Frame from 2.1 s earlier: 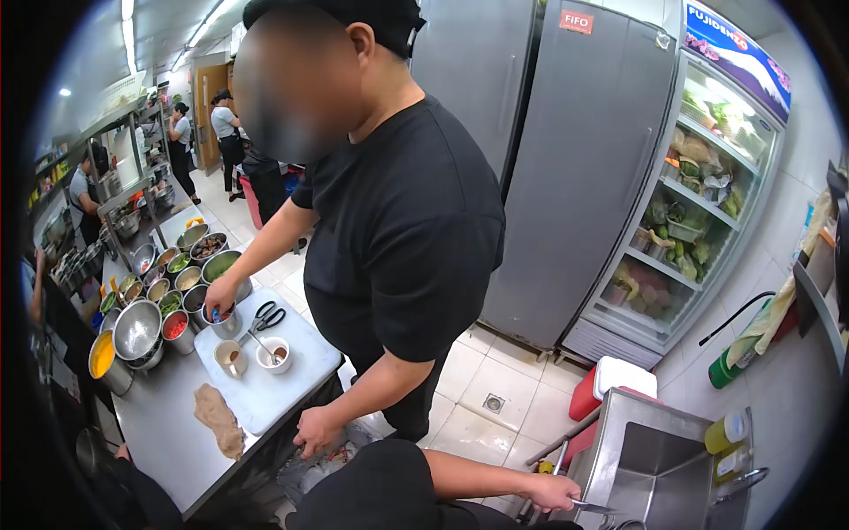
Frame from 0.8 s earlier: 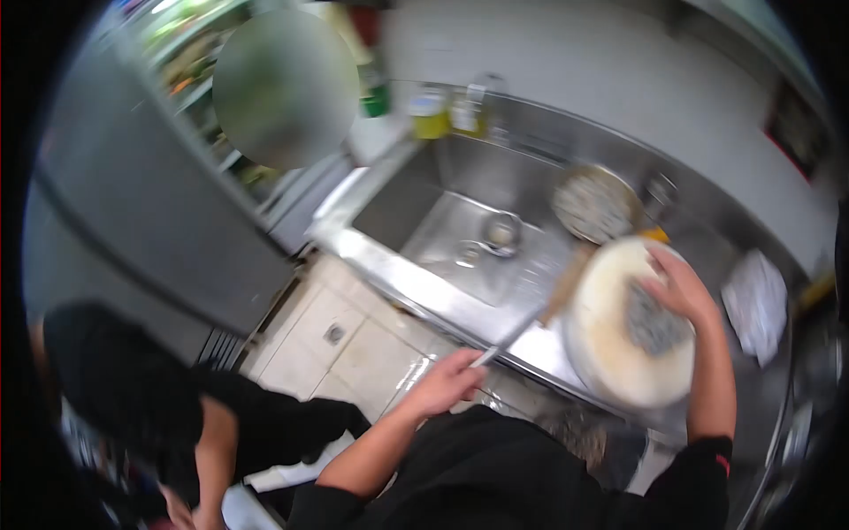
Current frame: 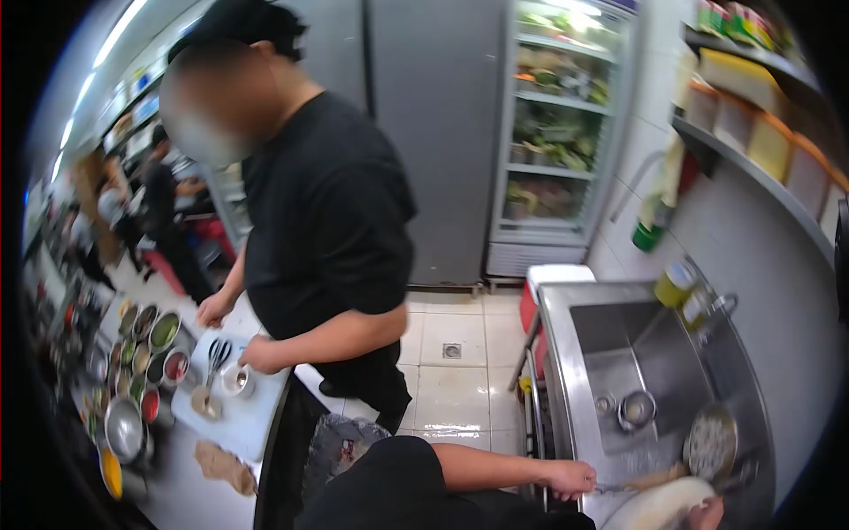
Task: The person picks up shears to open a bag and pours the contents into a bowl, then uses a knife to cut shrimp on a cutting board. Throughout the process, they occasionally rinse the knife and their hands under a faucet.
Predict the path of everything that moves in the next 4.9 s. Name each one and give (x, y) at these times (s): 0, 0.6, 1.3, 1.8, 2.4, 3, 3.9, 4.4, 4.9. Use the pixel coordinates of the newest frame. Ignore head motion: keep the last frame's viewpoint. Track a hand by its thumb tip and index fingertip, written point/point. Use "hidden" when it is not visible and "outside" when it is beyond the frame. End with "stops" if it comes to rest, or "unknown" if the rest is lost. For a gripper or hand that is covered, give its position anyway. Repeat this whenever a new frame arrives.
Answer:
small steel knife: (608, 489) (620, 474) (659, 500) (655, 502) (620, 495) (617, 491) (655, 508) (652, 511) (621, 508)
peeled raw shrimp: hidden hidden hidden hidden hidden (682, 512) (654, 520) stops
left hand: (592, 489)/(586, 494) (605, 473)/(609, 472) (641, 499)/(642, 494) (639, 499)/(641, 495) (595, 497)/(601, 492) (593, 493)/(596, 488) (636, 506)/(637, 503) (636, 506)/(635, 504) (598, 507)/(603, 505)
right hand: (694, 506)/(702, 502) (662, 518)/(668, 505) (650, 524)/(656, 516) (648, 523)/(656, 516) (655, 515)/(660, 508) (688, 515)/(689, 514) (650, 529)/(652, 524) stops

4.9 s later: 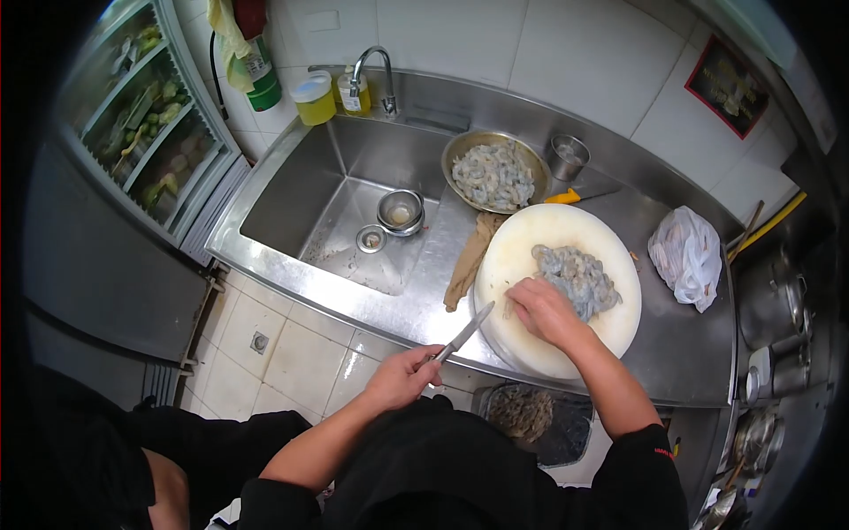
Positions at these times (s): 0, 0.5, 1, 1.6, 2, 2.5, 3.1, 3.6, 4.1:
small steel knife: (464, 334) (453, 332) (462, 296) (490, 286) (487, 298) (426, 329) (360, 348) (305, 378) (281, 386)
peeled raw shrimp: hidden (538, 254) (503, 292) (501, 300) (498, 299) (503, 280) hidden hidden hidden
left hand: (439, 365)/(445, 350) (431, 363)/(436, 349) (442, 332)/(445, 320) (467, 312)/(469, 300) (466, 329)/(469, 314) (408, 362)/(413, 345) (349, 376)/(355, 372) (303, 403)/(309, 399) (283, 407)/(295, 400)
right hand: (519, 311)/(516, 301) (539, 252)/(542, 244) (511, 295)/(504, 288) (512, 307)/(509, 296) (506, 309)/(509, 299) (515, 269)/(508, 258) (385, 213)/(380, 175) (351, 216)/(363, 193) (354, 265)/(362, 251)

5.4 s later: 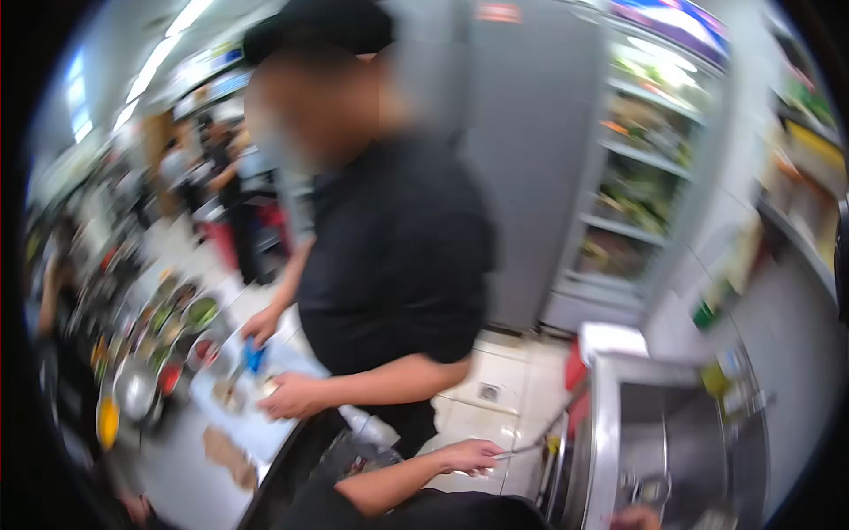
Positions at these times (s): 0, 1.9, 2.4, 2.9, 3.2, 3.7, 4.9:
small steel knife: (515, 452) hidden hidden (507, 452) (511, 458) (508, 473) (571, 457)

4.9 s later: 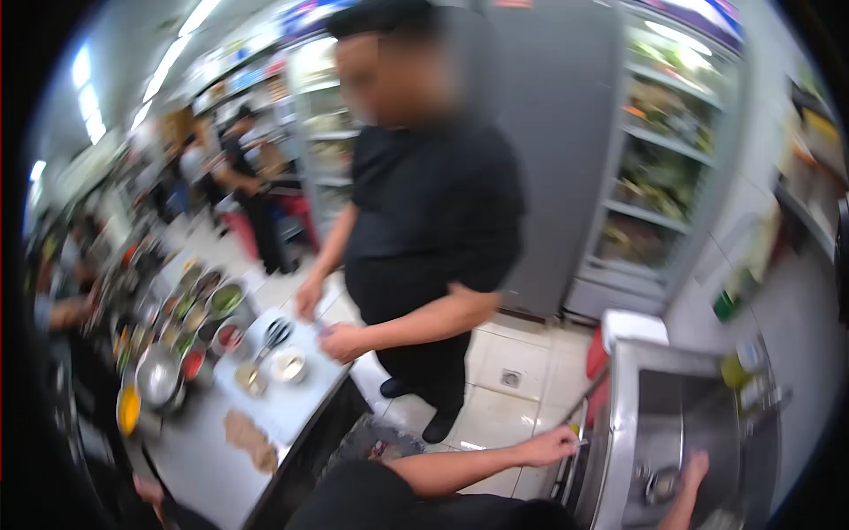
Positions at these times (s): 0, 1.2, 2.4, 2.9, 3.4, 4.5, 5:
small steel knife: (588, 443) (694, 411) (677, 431) hidden hidden (533, 464) (559, 467)
left hand: (575, 448)/(574, 440) (681, 413)/(683, 409) (665, 431)/(661, 434) unknown
right hand: (692, 448)/(690, 453) (742, 415)/(734, 411) (747, 417)/(742, 422) unknown

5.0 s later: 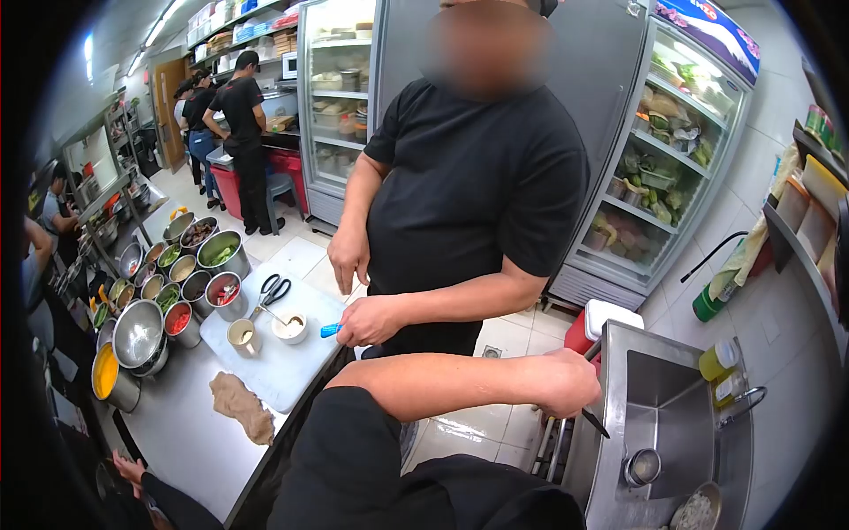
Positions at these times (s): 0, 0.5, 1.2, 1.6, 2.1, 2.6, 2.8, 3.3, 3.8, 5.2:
small steel knife: (594, 421) (604, 437) hidden hidden hidden (679, 435) (657, 449) (642, 460) (642, 434) (618, 406)
left hand: (569, 408)/(568, 401) (585, 417)/(585, 409) (645, 409)/(647, 399) (659, 443)/(662, 437) (681, 431)/(684, 424) (653, 439)/(654, 428) (630, 456)/(628, 443) (613, 461)/(610, 451) (613, 439)/(615, 428) (576, 418)/(574, 413)

